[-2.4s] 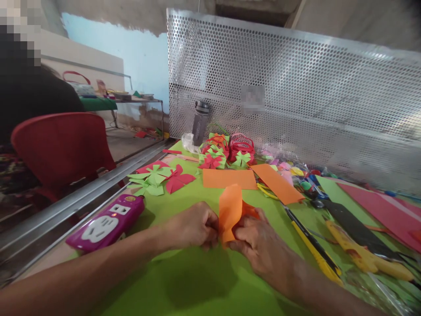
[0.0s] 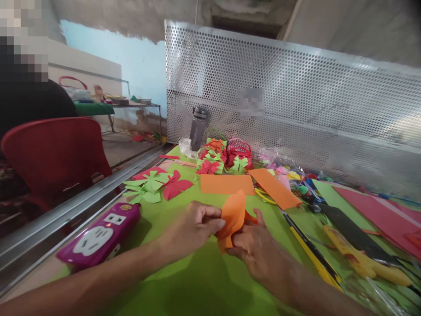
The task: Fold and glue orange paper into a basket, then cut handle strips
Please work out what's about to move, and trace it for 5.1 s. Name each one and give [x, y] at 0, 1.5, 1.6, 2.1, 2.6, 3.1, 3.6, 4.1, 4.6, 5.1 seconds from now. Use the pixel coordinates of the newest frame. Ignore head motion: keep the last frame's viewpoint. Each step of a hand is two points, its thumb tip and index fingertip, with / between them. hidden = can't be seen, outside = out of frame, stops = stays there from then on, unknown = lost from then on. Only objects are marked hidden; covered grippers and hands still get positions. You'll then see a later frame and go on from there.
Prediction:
folded orange paper: [234, 219] [231, 226] [231, 225] [230, 225] [234, 222] [236, 219] [232, 216] [229, 230] [226, 230] [237, 207]
left hand: [225, 226]/[221, 239] [213, 241]/[207, 250] [212, 241]/[205, 250] [214, 245]/[226, 258] [208, 254]/[219, 261] [226, 243]/[230, 258] [227, 236]/[220, 249] [229, 238]/[221, 255] [229, 243]/[230, 222] [224, 220]/[227, 204]
right hand: [236, 251]/[241, 264] [229, 254]/[226, 266] [230, 252]/[226, 266] [225, 254]/[234, 270] [229, 248]/[236, 265] [222, 243]/[221, 256] [229, 232]/[231, 243] [242, 225]/[228, 209] [245, 222]/[242, 237] [256, 211]/[253, 223]

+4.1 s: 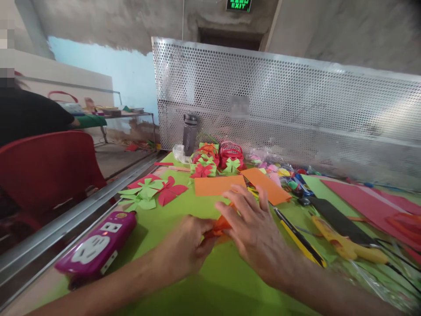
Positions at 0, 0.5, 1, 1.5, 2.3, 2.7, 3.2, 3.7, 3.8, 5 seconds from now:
folded orange paper: [220, 227] [217, 228] [225, 205] [226, 213] [231, 220] [236, 230] [237, 243] [236, 248] [237, 246] [234, 249]
left hand: [220, 235]/[214, 251] [221, 240]/[222, 220] [215, 218]/[217, 204] [219, 224]/[223, 210] [222, 235]/[229, 214] [225, 235]/[233, 220] [225, 234]/[235, 220] [228, 243]/[234, 225] [228, 242]/[233, 225] [226, 240]/[227, 226]
right hand: [232, 222]/[218, 208] [233, 219]/[231, 233] [241, 207]/[239, 218] [237, 218]/[227, 217] [249, 215]/[233, 220] [248, 225]/[234, 224] [244, 233]/[236, 232] [246, 237]/[235, 239] [247, 235]/[233, 228] [237, 235]/[229, 233]

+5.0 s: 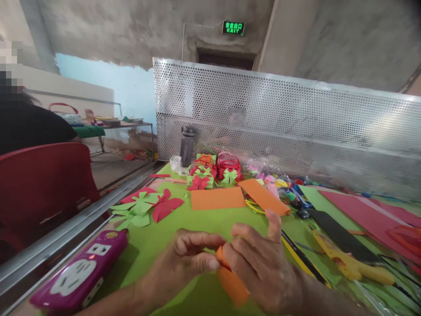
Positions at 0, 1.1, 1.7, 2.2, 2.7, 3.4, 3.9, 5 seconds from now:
folded orange paper: [231, 275] [231, 268] [231, 269] [234, 263] [223, 258] [223, 240] [210, 253] [215, 239]
left hand: [223, 265]/[224, 247] [220, 259]/[223, 249] [223, 263]/[226, 249] [224, 261]/[227, 255] [224, 269]/[231, 253] [217, 251]/[215, 232] [208, 246]/[218, 246] [204, 235]/[205, 204]
right hand: [235, 259]/[226, 256] [233, 248]/[233, 251] [235, 250]/[232, 256] [254, 246]/[243, 261] [240, 243]/[235, 258] [236, 230]/[226, 204] [219, 250]/[210, 224] [230, 231]/[233, 240]

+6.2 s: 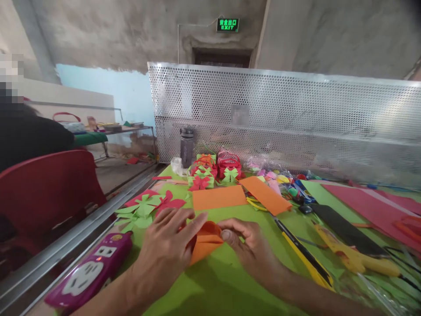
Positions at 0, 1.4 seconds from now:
folded orange paper: [205, 241] [210, 264]
left hand: [192, 225]/[207, 217] [196, 240]/[202, 236]
right hand: [221, 230]/[214, 232] [221, 264]/[205, 226]

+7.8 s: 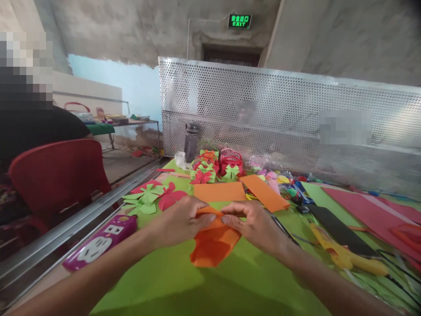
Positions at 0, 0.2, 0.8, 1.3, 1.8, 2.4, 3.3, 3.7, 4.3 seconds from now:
folded orange paper: [214, 237] [217, 227] [216, 210] [211, 208] [209, 212] [207, 213] [205, 216] [210, 217] [210, 223]
right hand: [222, 218]/[219, 221] [228, 209]/[230, 220] [228, 206]/[232, 219] [226, 212]/[228, 220] [222, 218]/[220, 220] [224, 219]/[226, 220] [223, 228]/[232, 236] [225, 222]/[238, 230] [226, 231]/[237, 237]

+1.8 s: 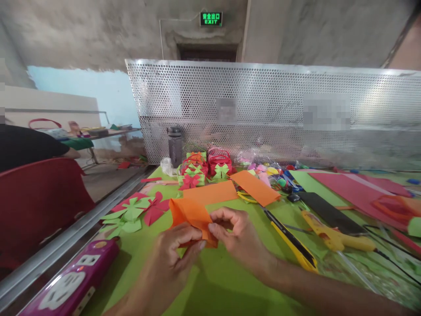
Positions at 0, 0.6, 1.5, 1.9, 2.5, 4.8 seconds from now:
folded orange paper: [195, 221] [193, 222] [193, 226] [198, 227] [198, 234] [190, 242]
left hand: [205, 238]/[204, 255] [205, 242]/[198, 262] [209, 246]/[207, 265] [205, 235]/[203, 227] [203, 237]/[203, 237] [185, 230]/[185, 223]
right hand: [210, 226]/[208, 228] [213, 226]/[215, 227] [213, 235]/[223, 243] [215, 228]/[228, 236] [217, 238]/[228, 243] [202, 245]/[209, 229]

